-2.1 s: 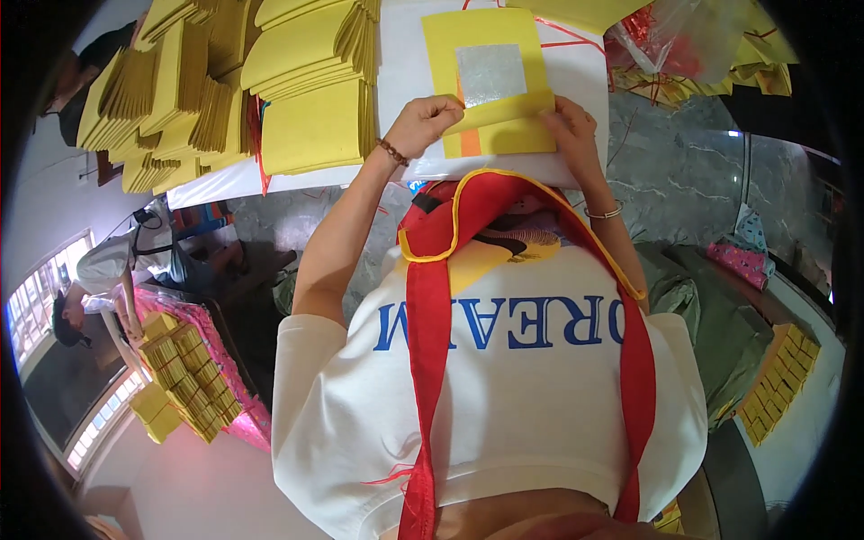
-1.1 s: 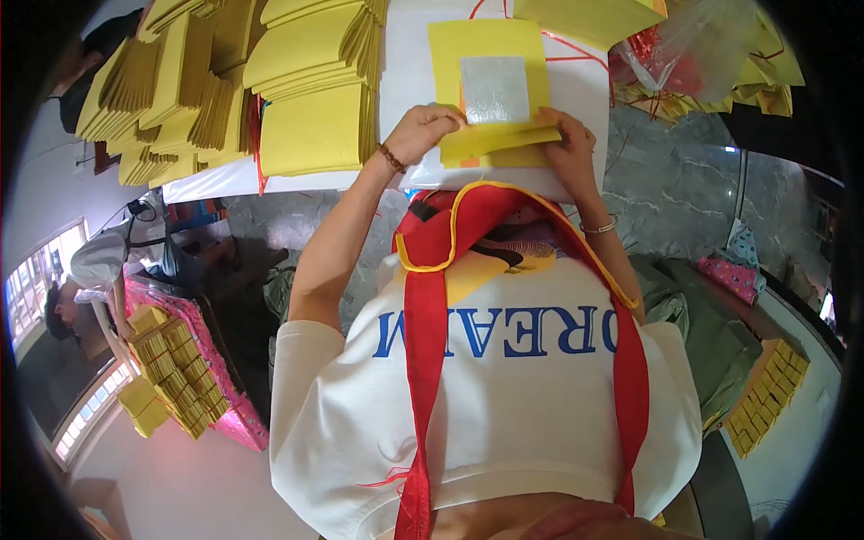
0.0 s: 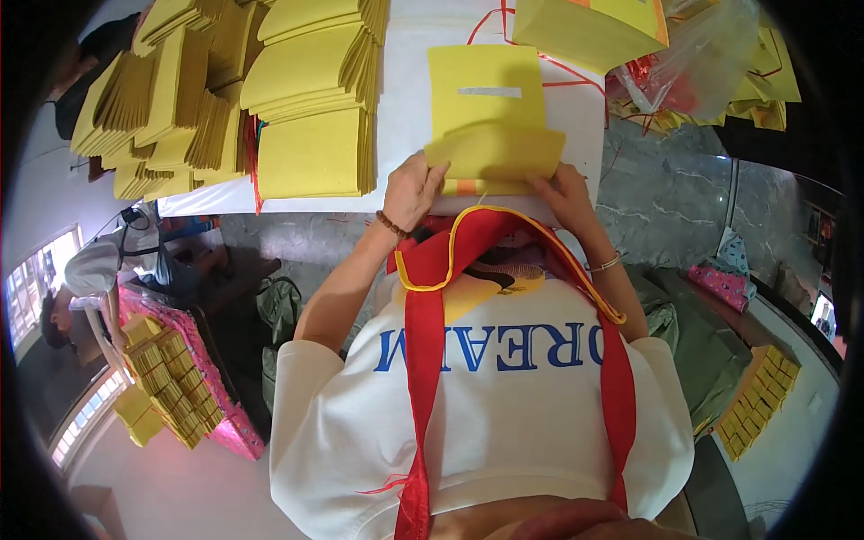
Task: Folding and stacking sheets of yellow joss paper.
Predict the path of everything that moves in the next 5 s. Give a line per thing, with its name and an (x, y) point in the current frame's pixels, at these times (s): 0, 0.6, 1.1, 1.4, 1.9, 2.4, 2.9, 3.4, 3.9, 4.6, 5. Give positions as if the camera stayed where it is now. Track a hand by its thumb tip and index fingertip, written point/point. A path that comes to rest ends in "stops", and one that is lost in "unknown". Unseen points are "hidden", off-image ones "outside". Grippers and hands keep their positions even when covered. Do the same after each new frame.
yellow joss paper bundle with silver foil: (489, 140) (490, 135) (487, 134) (489, 133) (486, 134) (486, 135) (487, 135) (491, 134) (316, 157) (320, 153) (307, 153)
left hand: (444, 164)/(440, 158) (446, 136)/(441, 140) (445, 141)/(426, 122) (475, 153)/(457, 112) (510, 174)/(504, 116) (492, 158)/(499, 118) (467, 179)/(461, 136) (479, 159)/(484, 134) (289, 183)/(299, 150) (297, 194)/(308, 150) (390, 188)/(385, 127)
right hand: (530, 183)/(528, 167) (525, 150)/(531, 128) (524, 145)/(531, 124) (525, 145)/(530, 126) (523, 147)/(528, 124) (470, 161)/(477, 120) (466, 152)/(475, 112) (587, 112)/(568, 93) (595, 122)/(580, 104) (583, 124)/(575, 111) (571, 132)/(565, 119)

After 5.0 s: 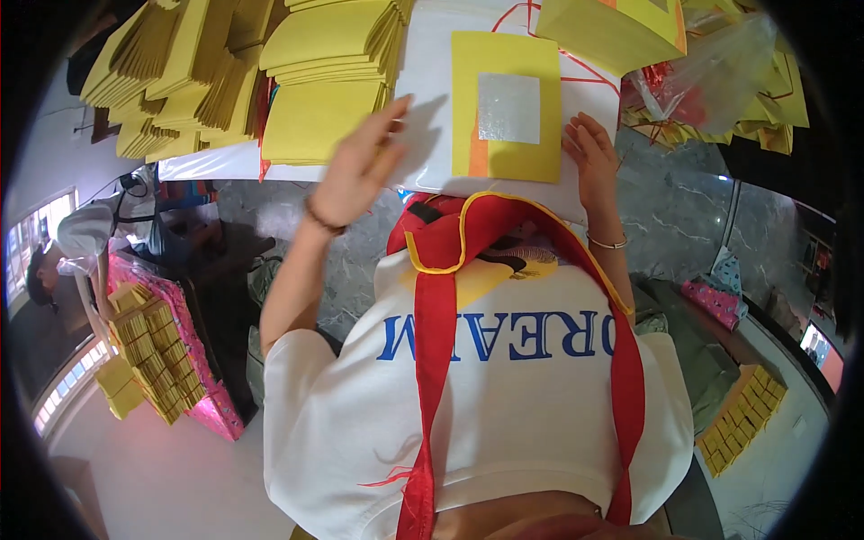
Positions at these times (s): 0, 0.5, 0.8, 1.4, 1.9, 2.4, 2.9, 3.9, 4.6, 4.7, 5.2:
yellow joss paper bundle with silver foil: (506, 107) (506, 107) (504, 107) (503, 99) (504, 97) (502, 90) (505, 104) (505, 88) (506, 99) (506, 99) (505, 118)
left hand: (402, 161)/(405, 100) (475, 155)/(475, 118) (480, 173)/(487, 148) (472, 128)/(471, 128) (479, 158)/(507, 151) (458, 141)/(479, 127) (487, 181)/(495, 150) (473, 134)/(476, 125) (465, 145)/(452, 102) (462, 146)/(440, 99) (479, 155)/(465, 109)
right hand: (584, 128)/(580, 115) (566, 136)/(565, 116) (552, 145)/(549, 129) (541, 148)/(555, 123) (541, 142)/(550, 124) (556, 150)/(560, 129) (565, 143)/(565, 124) (570, 120)/(574, 101) (536, 127)/(536, 117) (537, 127)/(537, 117) (535, 147)/(537, 135)

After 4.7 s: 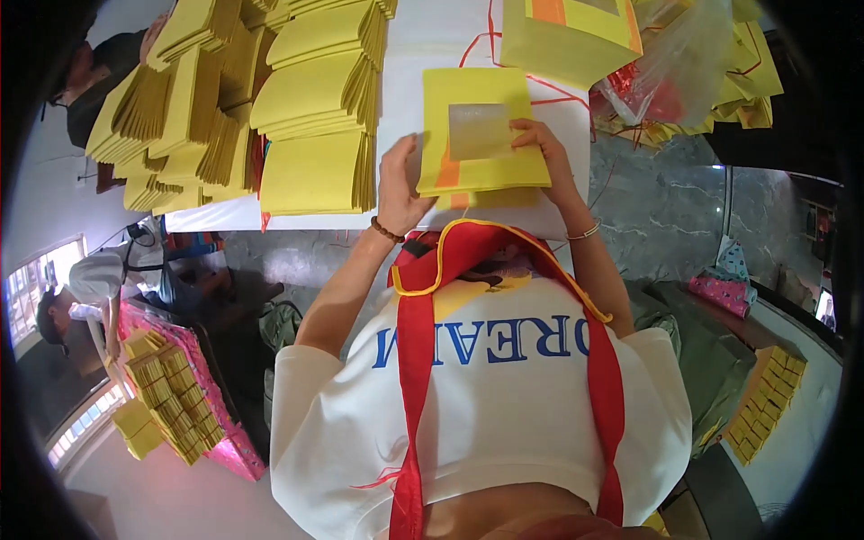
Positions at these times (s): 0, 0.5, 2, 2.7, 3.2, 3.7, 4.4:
yellow joss paper bundle with silver foil: (481, 132) (481, 151) (483, 135) stops
left hand: (444, 184)/(417, 143) (461, 191)/(442, 149) (449, 153)/(426, 128) (449, 143)/(424, 110) (499, 170)/(494, 128) (471, 154)/(469, 117) (464, 171)/(468, 144)
right hand: (513, 155)/(512, 145) (514, 175)/(513, 163) (521, 159)/(523, 140) (519, 156)/(522, 140) (516, 158)/(519, 140) (464, 175)/(465, 139) (543, 118)/(536, 99)

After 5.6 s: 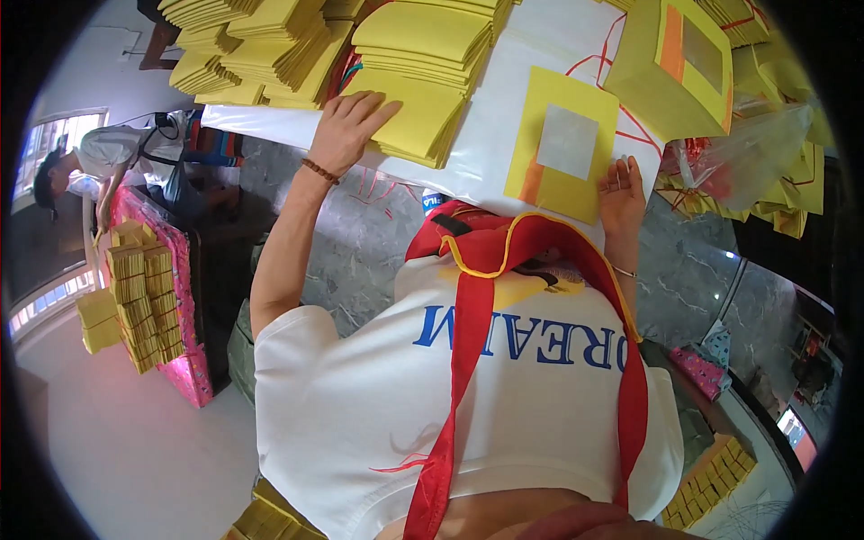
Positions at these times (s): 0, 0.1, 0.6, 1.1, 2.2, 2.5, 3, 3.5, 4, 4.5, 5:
left hand: (366, 122)/(395, 101) (364, 122)/(393, 100) (361, 147)/(394, 107) (506, 196)/(523, 166) (526, 156)/(524, 156) (524, 179)/(546, 173) (524, 202)/(546, 185) (520, 172)/(531, 163) (524, 206)/(550, 179) stops
right hand: (634, 172)/(629, 157) (632, 171)/(627, 157) (630, 171)/(627, 159) (618, 180)/(617, 167) (587, 191)/(595, 172) (585, 196)/(593, 178) (596, 193)/(600, 177) (622, 192)/(626, 171) (610, 180)/(616, 163) (619, 178)/(622, 165) (611, 181)/(605, 169)

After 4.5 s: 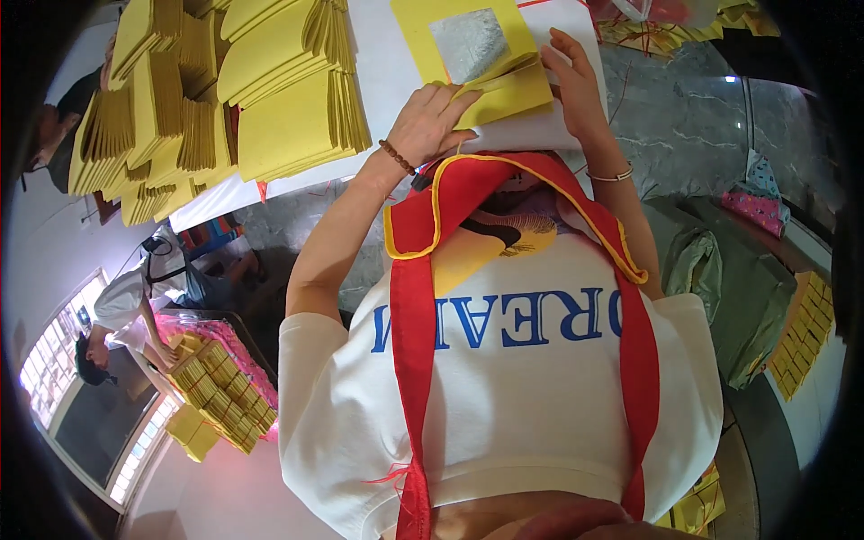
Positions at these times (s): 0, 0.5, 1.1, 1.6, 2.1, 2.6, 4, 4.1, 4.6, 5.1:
yellow joss paper bundle with silver foil: (470, 49) (468, 47) (469, 46) (466, 37) (466, 41) (470, 45) (467, 44) (467, 44) (472, 45) (471, 31)
left hand: (471, 136)/(477, 93) (467, 133)/(477, 91) (459, 113)/(462, 93) (434, 95)/(425, 84) (446, 101)/(451, 78) (475, 130)/(475, 91) (457, 110)/(460, 97) (456, 111)/(458, 98) (457, 102)/(444, 64) (433, 43)/outside
right hand: (547, 48)/(547, 34) (542, 56)/(533, 48) (550, 52)/(542, 44) (522, 61)/(532, 15) (515, 57)/(524, 20) (544, 59)/(546, 31) (546, 51)/(546, 36) (551, 47)/(547, 35) (524, 62)/(513, 40) (545, 66)/(529, 23)

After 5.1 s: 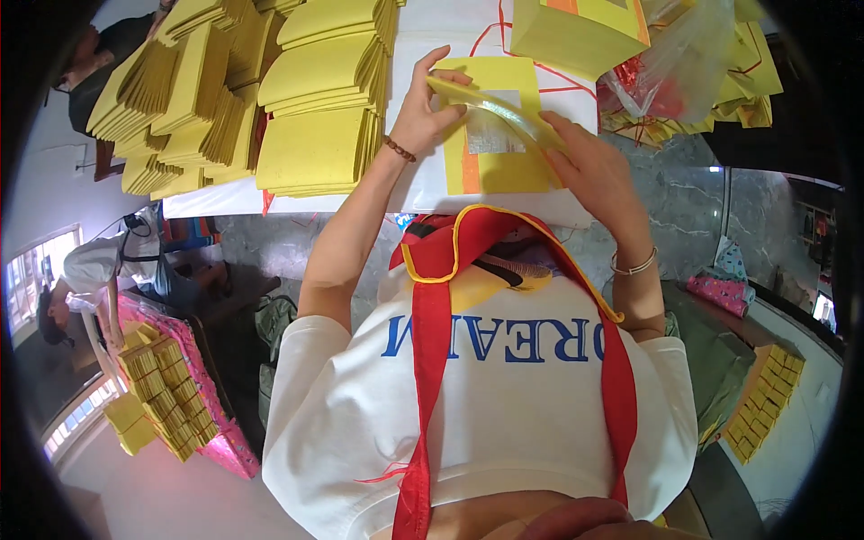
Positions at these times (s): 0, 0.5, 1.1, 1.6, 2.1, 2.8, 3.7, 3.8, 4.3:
yellow joss paper bundle with silver foil: (499, 109) (502, 117) (527, 107) (498, 148) (497, 147) (490, 139) stops
left hand: (463, 111)/(446, 49) (459, 109)/(448, 52) (433, 112)/(424, 71) (459, 172)/(476, 155) (460, 169)/(458, 151) (455, 144)/(432, 111) (507, 167)/(513, 129) (507, 170)/(513, 131) (483, 157)/(491, 120)
right hand: (553, 152)/(549, 113) (527, 137)/(524, 101) (569, 102)/(555, 88) (555, 149)/(553, 131) (535, 175)/(530, 165) (526, 160)/(531, 140) (523, 161)/(529, 140) (525, 161)/(536, 140) (482, 157)/(497, 122)

